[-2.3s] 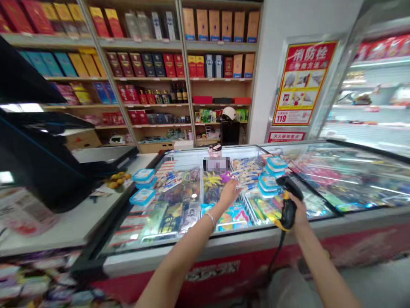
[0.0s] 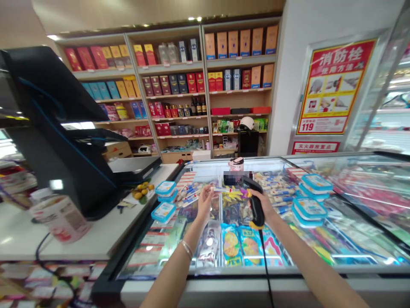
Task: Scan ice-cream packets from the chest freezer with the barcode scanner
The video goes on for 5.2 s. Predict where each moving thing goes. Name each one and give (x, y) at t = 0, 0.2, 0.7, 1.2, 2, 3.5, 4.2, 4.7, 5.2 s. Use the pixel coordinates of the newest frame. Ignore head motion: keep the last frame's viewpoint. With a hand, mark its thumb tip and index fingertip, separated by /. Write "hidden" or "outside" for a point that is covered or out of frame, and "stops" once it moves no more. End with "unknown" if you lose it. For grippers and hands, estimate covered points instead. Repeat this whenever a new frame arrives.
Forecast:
black and yellow barcode scanner: (256, 199) (256, 206) (252, 211) (253, 214) (254, 211) (253, 210) (253, 210) (255, 207) (312, 216)
slim white and blue packet: (217, 190) (211, 191) (212, 190) (213, 190) (186, 190) (187, 189) hidden hidden hidden
left hand: (215, 188)/(213, 187) (206, 185)/(205, 185) (209, 186)/(209, 184) (210, 187)/(211, 185) (189, 191)/(188, 188) (201, 194)/(200, 188) (198, 195)/(196, 187) (200, 194)/(199, 187) (255, 186)/(258, 181)
right hand: (250, 188)/(251, 191) (249, 194)/(249, 197) (244, 200)/(246, 201) (243, 202)/(246, 202) (245, 200)/(245, 202) (245, 200)/(247, 200) (245, 200)/(246, 201) (248, 196)/(250, 197) unknown

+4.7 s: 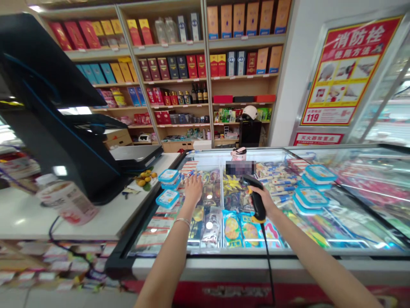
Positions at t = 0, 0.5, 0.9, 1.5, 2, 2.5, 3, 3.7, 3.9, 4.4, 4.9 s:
black and yellow barcode scanner: (256, 197) (311, 206) (367, 216) (369, 216) (289, 178) (237, 195) (239, 198) stops
slim white and blue packet: hidden hidden (267, 174) (273, 175) (219, 175) (204, 178) (204, 177) (191, 179) stops
left hand: (201, 183)/(200, 176) (256, 177)/(259, 173) (271, 182)/(272, 179) (273, 178)/(273, 177) (223, 174)/(222, 175) (204, 176)/(204, 174) (205, 177)/(205, 174) (194, 183)/(193, 180) stops

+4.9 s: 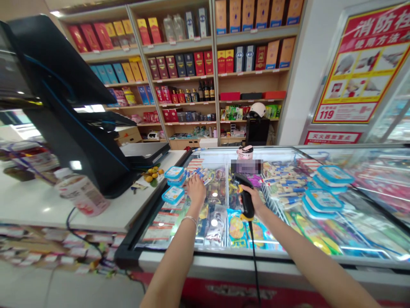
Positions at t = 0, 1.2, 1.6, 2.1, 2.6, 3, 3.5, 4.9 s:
black and yellow barcode scanner: (245, 195) (376, 221) (373, 206) (246, 194) (249, 201) (251, 198) (251, 198) (258, 192)
slim white and blue packet: hidden (268, 181) (254, 178) (214, 174) (214, 177) (213, 176) (195, 174) hidden
left hand: (200, 180)/(198, 175) (272, 196)/(271, 192) (254, 179)/(253, 177) (214, 174)/(213, 177) (213, 175)/(212, 177) (212, 175)/(212, 177) (196, 176)/(198, 175) (200, 177)/(196, 171)
right hand: (240, 185)/(241, 188) (375, 213)/(369, 214) (374, 196)/(361, 197) (241, 184)/(245, 185) (241, 190)/(245, 190) (243, 189)/(248, 188) (244, 187)/(245, 191) (253, 182)/(253, 184)

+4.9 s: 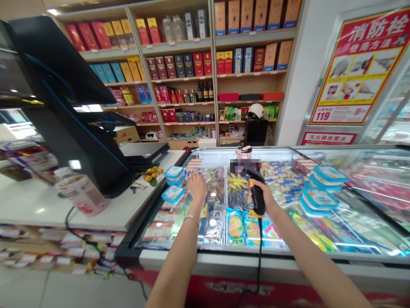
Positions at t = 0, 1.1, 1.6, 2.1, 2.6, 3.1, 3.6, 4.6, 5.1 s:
black and yellow barcode scanner: (257, 190) (369, 218) (339, 204) (243, 189) (243, 197) (243, 196) (243, 197) (242, 198) (286, 188)
slim white and blue packet: hidden (263, 178) (248, 167) (211, 173) (213, 171) (215, 174) (191, 172) (192, 175) hidden
left hand: (200, 176)/(196, 170) (258, 180)/(262, 178) (242, 173)/(244, 169) (213, 174)/(215, 170) (209, 175)/(213, 168) (210, 177)/(215, 167) (196, 173)/(197, 172) (193, 180)/(193, 175) (219, 174)/(222, 166)
right hand: (252, 180)/(252, 183) (368, 210)/(362, 210) (337, 194)/(328, 196) (241, 180)/(242, 184) (237, 187)/(243, 186) (238, 186)/(244, 185) (237, 187)/(240, 187) (237, 188)/(238, 189) (284, 177)/(282, 178)

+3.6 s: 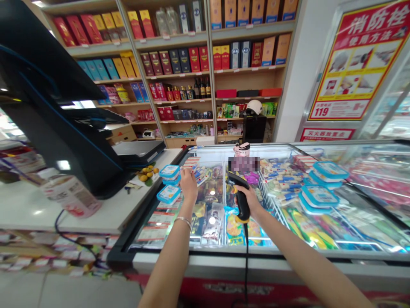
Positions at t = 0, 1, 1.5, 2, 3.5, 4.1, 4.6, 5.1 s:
black and yellow barcode scanner: (241, 196) (240, 198) (286, 186) hidden (251, 186) (243, 196) stops
slim white and blue packet: hidden hidden hidden (268, 175) (206, 174) (210, 175) (212, 175) (191, 173)
left hand: (192, 173)/(193, 171) (190, 179)/(190, 174) (216, 172)/(219, 165) (264, 182)/(270, 175) (208, 176)/(210, 174) (209, 176)/(212, 172) (211, 176)/(213, 172) (195, 175)/(195, 174)
right hand: (235, 186)/(238, 186) (235, 187)/(236, 188) (284, 174)/(282, 176) unknown

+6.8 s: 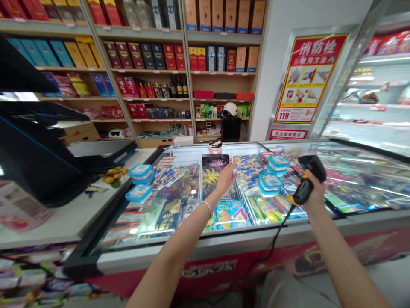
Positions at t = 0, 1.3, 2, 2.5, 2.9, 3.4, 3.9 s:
black and yellow barcode scanner: (307, 181) (283, 162) (214, 186) (215, 185) (214, 186) stops
slim white and blue packet: (236, 169) (195, 155) (185, 169) (172, 170) (165, 173) (166, 174) hidden
left hand: (235, 173)/(237, 169) (192, 159)/(190, 157) (184, 170)/(187, 167) (176, 172)/(177, 171) (166, 175)/(168, 172) (170, 176)/(170, 173) (183, 180)/(179, 172)
right hand: (306, 173)/(305, 172) (280, 153)/(278, 155) (206, 178)/(213, 173) (209, 177)/(212, 177) (209, 178)/(210, 183) stops

